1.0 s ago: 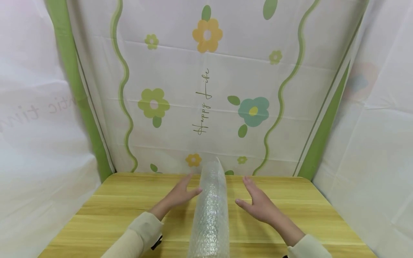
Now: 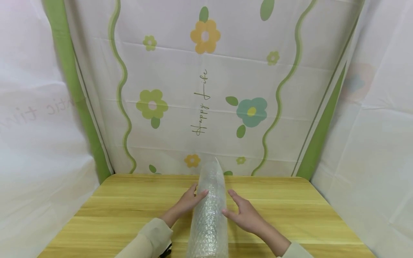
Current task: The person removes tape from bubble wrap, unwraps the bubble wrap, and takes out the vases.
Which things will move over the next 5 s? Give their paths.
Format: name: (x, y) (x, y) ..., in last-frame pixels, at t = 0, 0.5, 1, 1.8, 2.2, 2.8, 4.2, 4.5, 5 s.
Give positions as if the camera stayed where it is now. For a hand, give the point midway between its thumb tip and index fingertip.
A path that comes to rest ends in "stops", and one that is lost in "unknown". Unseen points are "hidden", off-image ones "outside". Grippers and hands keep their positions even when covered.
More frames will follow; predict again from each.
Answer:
right hand: (226, 201) (222, 204) (219, 205) (218, 209) (218, 210) (219, 210) stops

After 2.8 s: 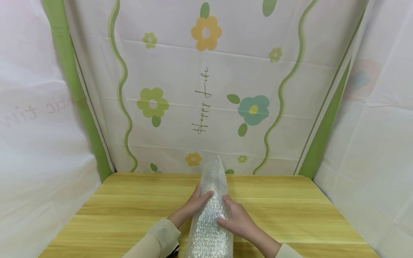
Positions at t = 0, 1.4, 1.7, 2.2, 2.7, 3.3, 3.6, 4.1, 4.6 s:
right hand: (221, 209) (219, 207) (219, 206) (220, 206) (221, 206) (222, 205) (222, 201) (221, 195) (219, 194)

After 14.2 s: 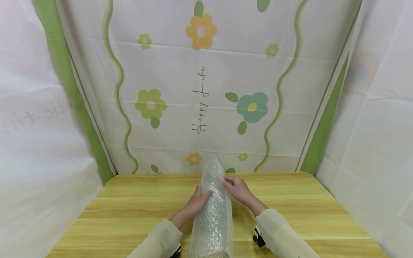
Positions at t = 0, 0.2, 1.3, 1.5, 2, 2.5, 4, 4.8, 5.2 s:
right hand: (224, 180) (224, 180) (223, 172) (222, 171) (217, 172) (219, 173) (218, 177) (221, 173) (222, 173)

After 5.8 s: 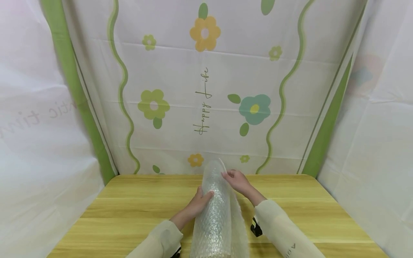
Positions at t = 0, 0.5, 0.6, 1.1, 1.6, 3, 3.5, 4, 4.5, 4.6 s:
right hand: (225, 174) (229, 180) (230, 181) (236, 186) (242, 190) (245, 196) (243, 209) (238, 211) stops

